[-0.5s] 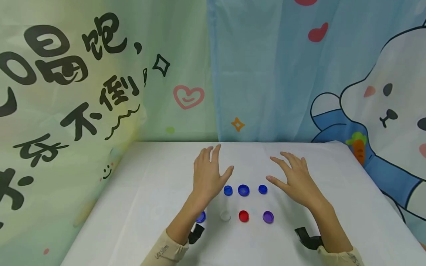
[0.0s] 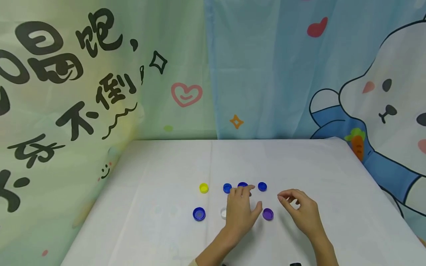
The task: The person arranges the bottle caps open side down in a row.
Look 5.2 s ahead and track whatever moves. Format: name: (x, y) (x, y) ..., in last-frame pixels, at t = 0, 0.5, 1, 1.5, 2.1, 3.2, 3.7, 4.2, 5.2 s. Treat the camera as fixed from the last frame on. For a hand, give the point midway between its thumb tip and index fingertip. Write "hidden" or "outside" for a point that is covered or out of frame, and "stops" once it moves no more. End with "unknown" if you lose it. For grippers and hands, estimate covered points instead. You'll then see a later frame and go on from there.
purple bottle cap: (268, 214) (268, 214) (267, 212) (266, 203) (264, 204) (265, 204) (266, 203) (271, 204) (265, 212)
left hand: (261, 191) (269, 210) (269, 209) (267, 202) (265, 202) (268, 202) (268, 201) (273, 203) (256, 199)
right hand: (281, 193) (275, 209) (273, 209) (272, 201) (271, 201) (272, 201) (272, 201) (275, 203) (267, 201)

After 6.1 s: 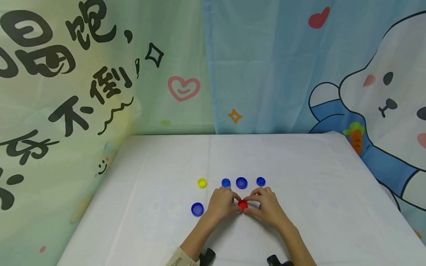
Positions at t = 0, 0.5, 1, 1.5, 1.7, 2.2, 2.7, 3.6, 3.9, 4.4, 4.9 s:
red bottle cap: (243, 205) (247, 194) (247, 194) (247, 195) (247, 195) (246, 193) (249, 192) (250, 192) (248, 192) (245, 201) (244, 205)
left hand: (246, 202) (249, 192) (247, 189) (247, 193) (248, 193) (248, 191) (252, 190) (251, 192) (251, 192) (248, 199) (245, 205)
right hand: (249, 203) (253, 194) (253, 194) (252, 194) (253, 194) (254, 192) (256, 191) (256, 191) (255, 192) (251, 200) (250, 204)

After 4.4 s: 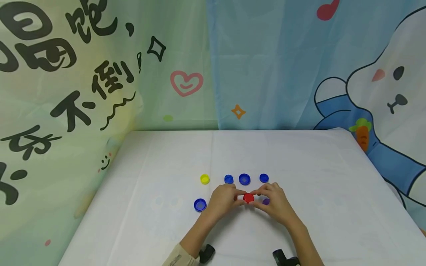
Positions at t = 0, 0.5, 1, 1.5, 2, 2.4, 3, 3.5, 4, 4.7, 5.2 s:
white bottle cap: (227, 206) (227, 206) (227, 206) (227, 206) (225, 202) (231, 192) (237, 191) (238, 189) (240, 187) (239, 185) (228, 192)
left hand: (251, 196) (247, 202) (247, 196) (231, 194) (229, 200) (234, 191) (236, 188) (237, 186) (241, 185) (241, 185) (232, 192)
right hand: (255, 197) (253, 201) (252, 198) (238, 196) (233, 200) (238, 192) (244, 190) (244, 189) (247, 185) (247, 185) (235, 192)

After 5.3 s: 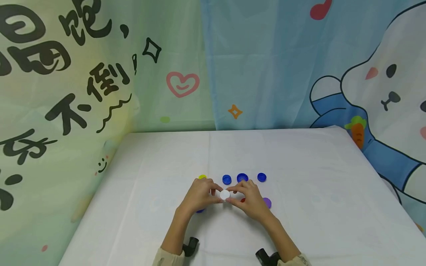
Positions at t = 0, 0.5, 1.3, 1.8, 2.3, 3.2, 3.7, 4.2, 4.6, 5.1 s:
large dark blue bottle cap: (199, 209) (199, 209) (199, 209) (198, 206) (212, 191) (227, 190) (227, 184) (228, 188) (228, 185) (220, 185)
left hand: (228, 194) (227, 200) (205, 202) (203, 205) (216, 191) (226, 187) (227, 183) (228, 186) (227, 183) (222, 184)
right hand: (231, 194) (231, 199) (217, 198) (208, 203) (220, 190) (234, 189) (238, 187) (237, 187) (236, 184) (229, 184)

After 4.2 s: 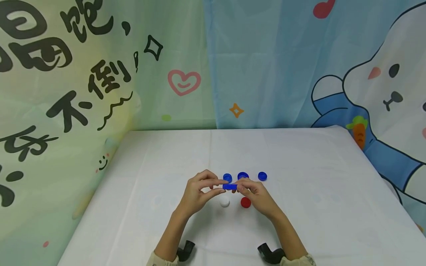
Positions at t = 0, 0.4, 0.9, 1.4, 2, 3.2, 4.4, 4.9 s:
large dark blue bottle cap: (230, 187) (229, 184) (221, 183) (207, 186) (203, 198) stops
yellow bottle cap: (203, 178) (203, 178) (203, 178) (203, 178) (203, 178) (203, 177) (221, 177) (222, 179)
left hand: (229, 185) (228, 182) (223, 183) (211, 186) (207, 197) (206, 177) (221, 174) (223, 178)
right hand: (238, 186) (237, 183) (230, 183) (216, 187) (211, 197) (210, 176) (227, 177) (228, 179)

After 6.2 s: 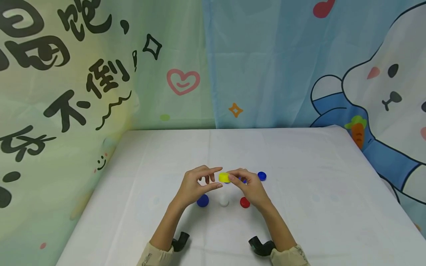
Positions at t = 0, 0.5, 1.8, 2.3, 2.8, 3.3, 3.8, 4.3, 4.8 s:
yellow bottle cap: (224, 177) (220, 174) (205, 180) (205, 183) hidden hidden hidden hidden hidden
small light blue bottle cap: hidden hidden hidden (226, 178) (227, 176) (231, 171) (233, 174) stops
left hand: (226, 176) (222, 174) (208, 178) (224, 173) (229, 175) (233, 170) (234, 172) stops
right hand: (232, 176) (228, 172) (214, 177) (230, 169) (232, 175) (236, 171) (239, 175) stops

